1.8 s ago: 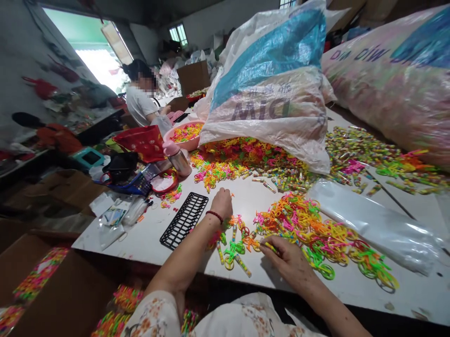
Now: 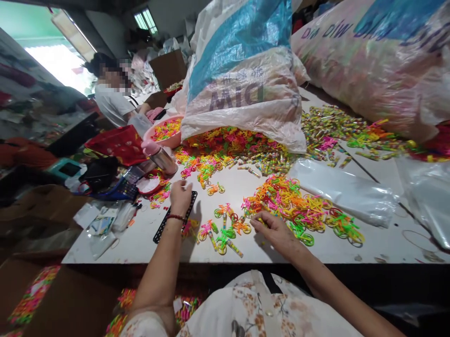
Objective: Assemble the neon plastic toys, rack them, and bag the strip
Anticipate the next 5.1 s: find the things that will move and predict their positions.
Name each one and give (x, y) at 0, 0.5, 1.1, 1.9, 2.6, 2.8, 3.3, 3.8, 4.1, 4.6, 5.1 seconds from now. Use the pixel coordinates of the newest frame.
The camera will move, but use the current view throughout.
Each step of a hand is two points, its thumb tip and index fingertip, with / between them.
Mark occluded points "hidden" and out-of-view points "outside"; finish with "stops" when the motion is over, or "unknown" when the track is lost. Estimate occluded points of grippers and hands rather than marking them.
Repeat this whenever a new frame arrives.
orange plastic toy bicycle: (215, 189) (220, 189) (242, 213) (244, 216) (236, 200) (236, 200) (236, 200) hidden hidden hidden hidden
striped toy stick: (257, 221) (250, 210) (255, 208) (251, 212) hidden hidden hidden hidden hidden hidden hidden
yellow and pink toy bicycle: hidden hidden hidden hidden hidden hidden (202, 184) (221, 192) (226, 197) (223, 203) (227, 209)
striped toy stick: hidden hidden hidden hidden hidden hidden hidden (237, 192) (239, 200) (247, 205) (247, 207)
left hand: (192, 183)/(188, 181) (224, 191)/(221, 190) (238, 198)/(239, 206) (242, 200)/(241, 210) (223, 186)/(222, 194) (209, 177)/(204, 179) (207, 186)/(203, 185) (228, 195)/(226, 193) (233, 199)/(232, 198) (233, 204)/(228, 204) (234, 209)/(232, 208)
right hand: (252, 220)/(253, 226) (254, 215)/(248, 210) (254, 210)/(255, 209) (254, 213)/(252, 212) (251, 203)/(248, 204) (255, 177)/(258, 178) (251, 174)/(253, 171) (230, 194)/(232, 197) (233, 205)/(239, 212) (239, 208)/(247, 216) (246, 209)/(256, 217)

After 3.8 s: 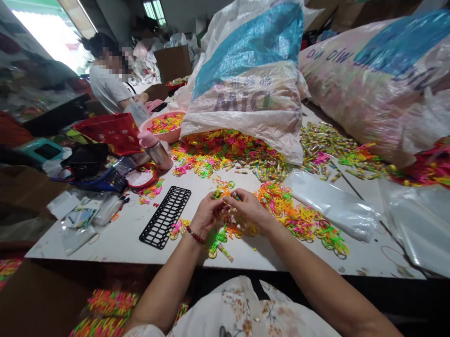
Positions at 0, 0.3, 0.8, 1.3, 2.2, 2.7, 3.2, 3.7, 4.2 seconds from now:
yellow and pink toy bicycle: (218, 194) (223, 199) (219, 206) (222, 212) (219, 209) hidden hidden hidden hidden
striped toy stick: (234, 196) (235, 204) (243, 209) (242, 212) (246, 217) (251, 193) (231, 213) (230, 229) (234, 216)
lime and yellow toy bicycle: hidden hidden hidden hidden hidden (218, 210) (223, 215) (223, 217) (225, 220)
left hand: (225, 198)/(222, 195) (230, 202)/(228, 201) (230, 207)/(224, 207) (229, 212)/(227, 211) (225, 211)/(219, 209) (216, 204)/(211, 203) (218, 201)/(222, 205) (224, 205)/(221, 209) (226, 204)/(224, 210)
right hand: (227, 197)/(229, 200) (229, 209)/(234, 216) (234, 212)/(242, 220) (242, 213)/(250, 222) (240, 219)/(248, 227) (245, 196)/(246, 196) (230, 218)/(227, 216) (231, 227)/(224, 218) (233, 217)/(233, 225)

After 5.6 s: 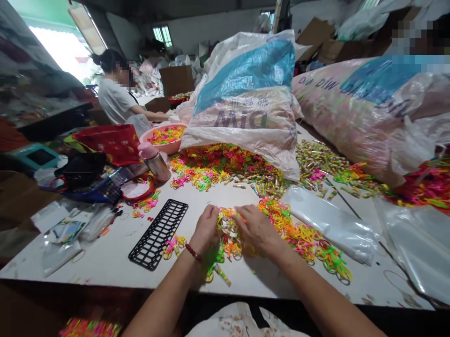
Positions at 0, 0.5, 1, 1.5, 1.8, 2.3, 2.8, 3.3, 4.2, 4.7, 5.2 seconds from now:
green plastic toy bicycle: hidden hidden (200, 202) (221, 228) (224, 229) (223, 230) (222, 226) (224, 229) (211, 207) stops
striped toy stick: hidden hidden (236, 200) (230, 226) (232, 227) (231, 230) (231, 224) (230, 226) (219, 214) stops
right hand: (234, 216)/(233, 214) (237, 189)/(235, 189) (232, 205)/(233, 202) (228, 228)/(230, 226) (231, 229)/(232, 228) (234, 235)/(225, 232) (234, 228)/(229, 224) (233, 228)/(229, 226) (257, 191)/(258, 189) (258, 189)/(256, 186) (232, 210)/(236, 210)

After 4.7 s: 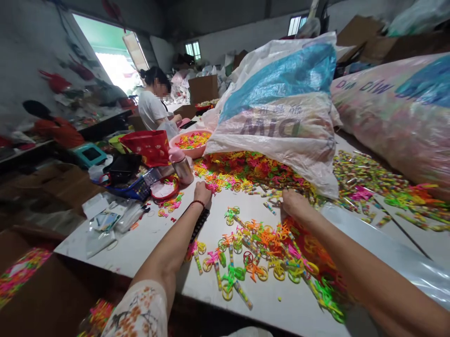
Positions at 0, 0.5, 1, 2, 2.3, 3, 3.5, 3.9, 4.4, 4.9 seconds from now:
pink plastic toy bicycle: hidden hidden hidden hidden (223, 186) (252, 262) (259, 263) (257, 262) (274, 248) (274, 248)
striped toy stick: hidden (257, 229) (277, 242) (279, 258) (279, 262) (270, 261) (272, 264) (268, 268) hidden hidden
striped toy stick: hidden hidden hidden hidden hidden hidden hidden hidden (296, 254) (284, 255)
left hand: (210, 188)/(210, 187) (213, 196)/(211, 192) (209, 204)/(212, 202) unknown
right hand: (285, 202)/(283, 200) (260, 225)/(262, 224) (271, 246)/(270, 247) (261, 265)/(265, 264) (270, 270)/(263, 264) (270, 262)/(267, 262) (275, 268)/(270, 265) (266, 271)/(262, 267) (287, 254)/(285, 246) (284, 249)/(276, 258)

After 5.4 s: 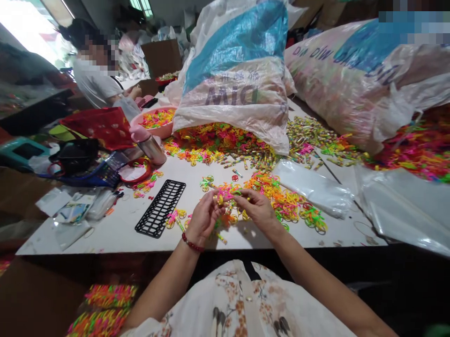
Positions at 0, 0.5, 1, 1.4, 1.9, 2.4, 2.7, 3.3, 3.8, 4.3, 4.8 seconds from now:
pink toy bicycle with yellow-green wheels: (221, 194) (221, 204) (226, 207) (227, 207) (226, 206) (226, 209) (224, 209) (216, 195) (216, 195) (216, 195) hidden
striped toy stick: (240, 195) (238, 203) (237, 204) (236, 205) (235, 202) (233, 203) (231, 208) hidden hidden hidden hidden
neon toy bicycle with red wheel: hidden hidden hidden hidden hidden hidden hidden hidden hidden (181, 154) (201, 180)
left hand: (214, 192)/(219, 195) (220, 194)/(219, 204) (225, 196)/(225, 204) (225, 196)/(225, 204) (222, 195)/(223, 204) (227, 194)/(225, 206) (223, 195)/(222, 204) (210, 172)/(209, 173) (206, 158)/(207, 158) (183, 151)/(183, 153) (207, 182)/(204, 176)
right hand: (235, 197)/(233, 195) (236, 206)/(235, 203) (236, 205)/(237, 203) (236, 207)/(235, 205) (238, 206)/(232, 203) (235, 207)/(231, 204) (230, 209)/(223, 209) (236, 173)/(236, 171) (228, 169)/(228, 167) (222, 182)/(224, 185) (223, 190)/(226, 194)

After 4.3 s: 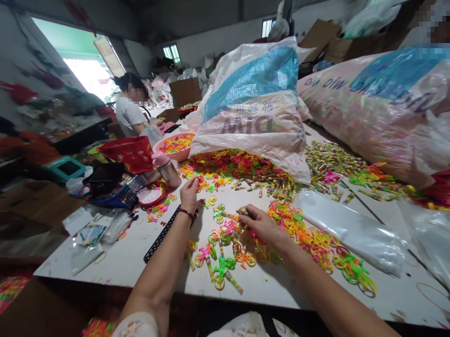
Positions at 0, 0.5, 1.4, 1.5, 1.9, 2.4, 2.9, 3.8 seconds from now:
neon toy bicycle with red wheel: (196, 181) (215, 212) (234, 237) (235, 238) hidden hidden hidden hidden
bunch of striped toy sticks: (243, 213) (245, 222) (251, 242) (251, 243) (261, 237) (262, 231) (249, 233) (250, 246)
yellow plastic toy bicycle: hidden hidden hidden hidden hidden (200, 191) (234, 229) (239, 245)
left hand: (198, 178)/(198, 179) (221, 216)/(218, 208) (233, 225)/(233, 229) (232, 226)/(232, 231) (219, 209)/(222, 215) (206, 193)/(208, 196) (229, 224)/(232, 224) (234, 230)/(235, 236)
right hand: (237, 216)/(239, 218) (239, 227)/(242, 231) (243, 247)/(242, 244) (243, 249)/(240, 245) (257, 240)/(254, 236) (255, 235)/(254, 233) (241, 235)/(243, 236) (243, 248)/(243, 251)

